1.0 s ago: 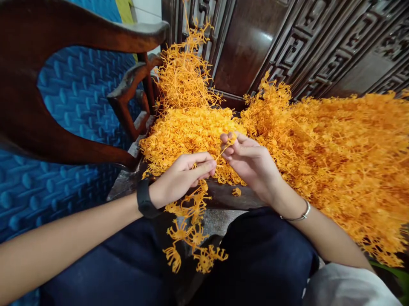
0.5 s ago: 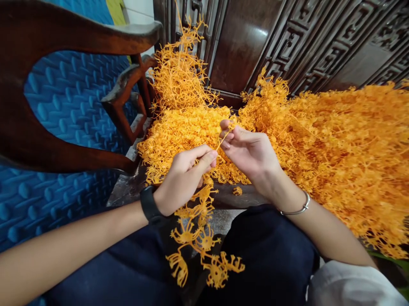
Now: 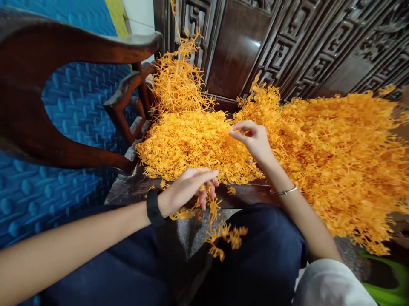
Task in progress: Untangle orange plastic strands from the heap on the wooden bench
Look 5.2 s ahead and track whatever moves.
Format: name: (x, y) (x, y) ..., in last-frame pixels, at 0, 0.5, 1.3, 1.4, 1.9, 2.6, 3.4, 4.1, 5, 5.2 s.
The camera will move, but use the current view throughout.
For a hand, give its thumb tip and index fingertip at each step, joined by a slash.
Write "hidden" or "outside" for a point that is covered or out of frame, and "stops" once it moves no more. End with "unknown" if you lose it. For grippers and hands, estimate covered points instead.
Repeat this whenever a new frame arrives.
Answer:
branched orange plastic strand: (211, 208) (212, 201) (205, 202) (200, 202) (196, 207) (190, 203) (191, 215) (195, 245) (207, 213) (208, 210)
left hand: (220, 171)/(219, 187) (210, 154)/(219, 175) (218, 163)/(216, 175) (214, 164)/(214, 178) (216, 167)/(211, 184) (210, 159)/(205, 173) (217, 177)/(210, 195) (225, 202)/(221, 222) (222, 178)/(226, 189) (224, 178)/(227, 187)
right hand: (231, 134)/(232, 134) (229, 140)/(229, 138) (209, 155)/(215, 152) (205, 157)/(212, 150) (209, 146)/(225, 146) (209, 147)/(214, 147) (214, 168)/(219, 166) (229, 137)/(230, 137) (232, 137)/(233, 129) (234, 136)/(232, 132)

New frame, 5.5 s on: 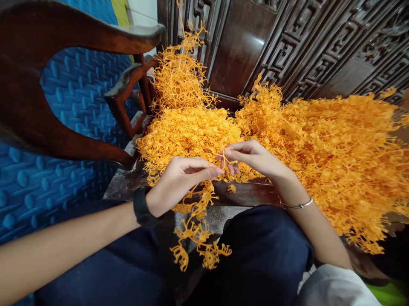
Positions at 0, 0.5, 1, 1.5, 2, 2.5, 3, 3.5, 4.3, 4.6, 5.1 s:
branched orange plastic strand: (201, 208) (208, 197) (200, 196) (177, 199) (178, 203) (181, 217) (173, 217) (206, 193) (182, 170) (182, 162) (176, 167)
left hand: (223, 171)/(223, 180) (213, 160)/(211, 157) (212, 156)/(209, 161) (215, 162)/(207, 172) (202, 156)/(195, 174) (206, 176)/(195, 193) (200, 164)/(190, 190) (212, 155)/(210, 167) (209, 159)/(205, 164) (210, 163)/(208, 159) (209, 164)/(195, 182)
right hand: (224, 156)/(220, 164) (210, 181)/(206, 181) (209, 176)/(222, 163) (212, 172)/(212, 158) (207, 157)/(212, 159) (211, 176)/(217, 176) (238, 133)/(240, 134) (225, 133)/(225, 133) (210, 153)/(215, 152) (218, 144)/(223, 146) (219, 143)/(223, 145)

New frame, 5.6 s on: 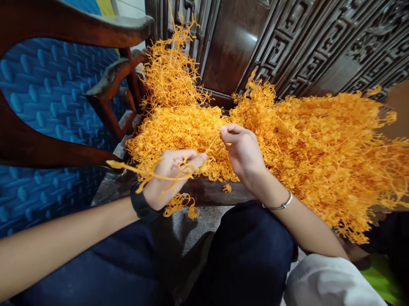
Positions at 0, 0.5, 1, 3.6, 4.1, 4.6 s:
branched orange plastic strand: (178, 176) (185, 185) (163, 169) (164, 233) (171, 218) (172, 209)
left hand: (207, 162)/(193, 185) (220, 178)/(215, 195) (211, 150)/(217, 162) (194, 197)/(191, 206) (184, 184)/(185, 192) (184, 177)/(187, 181)
right hand: (227, 128)/(232, 129) (228, 125)/(232, 123) (227, 128)/(222, 137) unknown

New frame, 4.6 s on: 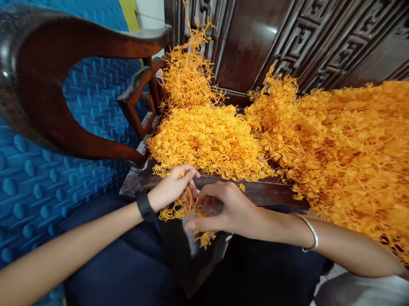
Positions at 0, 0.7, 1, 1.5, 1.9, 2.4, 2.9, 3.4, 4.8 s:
branched orange plastic strand: (185, 202) (179, 206) (182, 203) (185, 189) (186, 184) (191, 205) (192, 192) (187, 187) (193, 192)
left hand: (197, 173)/(200, 177) (198, 170)/(199, 176) (213, 179)/(211, 192) (218, 212)/(216, 190) (213, 194)/(208, 199) (227, 214)/(214, 219) (203, 174)/(205, 184) (202, 171)/(203, 175) (216, 185)/(208, 196)
right hand: (188, 232)/(198, 213) (192, 238)/(191, 235) (197, 229)/(196, 228) (207, 195)/(202, 191) (215, 162)/(218, 164) (247, 129)/(248, 129) (253, 133)/(252, 128) (256, 131)/(251, 126) (254, 127)/(252, 123)

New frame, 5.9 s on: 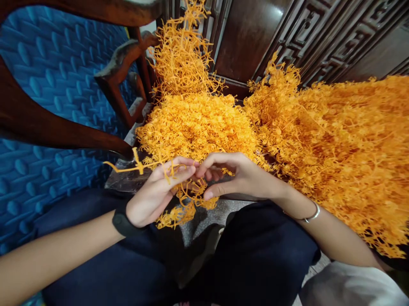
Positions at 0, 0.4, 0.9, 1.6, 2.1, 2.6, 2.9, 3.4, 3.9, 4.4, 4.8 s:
branched orange plastic strand: (182, 185) (174, 187) (163, 178) (167, 188) (166, 183) (161, 178) (169, 184) (169, 183) (166, 189) (178, 189) (192, 197)
left hand: (198, 169)/(200, 166) (205, 197)/(198, 170) (202, 177)/(204, 185) (205, 184)/(203, 193) (201, 177)/(197, 190) (196, 171)/(189, 185) (201, 180)/(196, 191) (203, 179)/(197, 190) (202, 184)/(197, 195) (213, 204)/(206, 184) (209, 197)/(207, 175)
right hand: (206, 202)/(199, 180) (196, 180)/(203, 176) (205, 157)/(213, 156) (245, 113)/(248, 110) (205, 165)/(200, 159) (227, 124)/(231, 128) (248, 113)/(248, 106) (205, 171)/(205, 170) (250, 110)/(252, 103) (200, 191)/(189, 176) (208, 189)/(204, 180)

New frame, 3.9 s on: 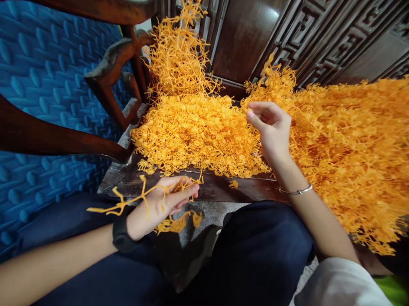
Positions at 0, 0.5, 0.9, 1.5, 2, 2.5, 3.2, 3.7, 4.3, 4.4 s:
branched orange plastic strand: (163, 194) (175, 194) (189, 203) (182, 205) (180, 207) (165, 198) (166, 215) (184, 198) hidden hidden
left hand: (200, 189)/(195, 199) (211, 210)/(204, 188) (207, 204)/(205, 179) (198, 189)/(199, 197) (201, 192)/(204, 185) (195, 172)/(200, 186) (193, 176)/(204, 189) (200, 167)/(214, 178) unknown
right hand: (248, 112)/(250, 106) (198, 197)/(187, 182) (206, 195)/(201, 185) (202, 192)/(199, 187) (202, 188)/(199, 190) (213, 141)/(217, 152) (246, 108)/(247, 113) (239, 129)/(234, 128) (214, 172)/(187, 200) (210, 160)/(171, 201)

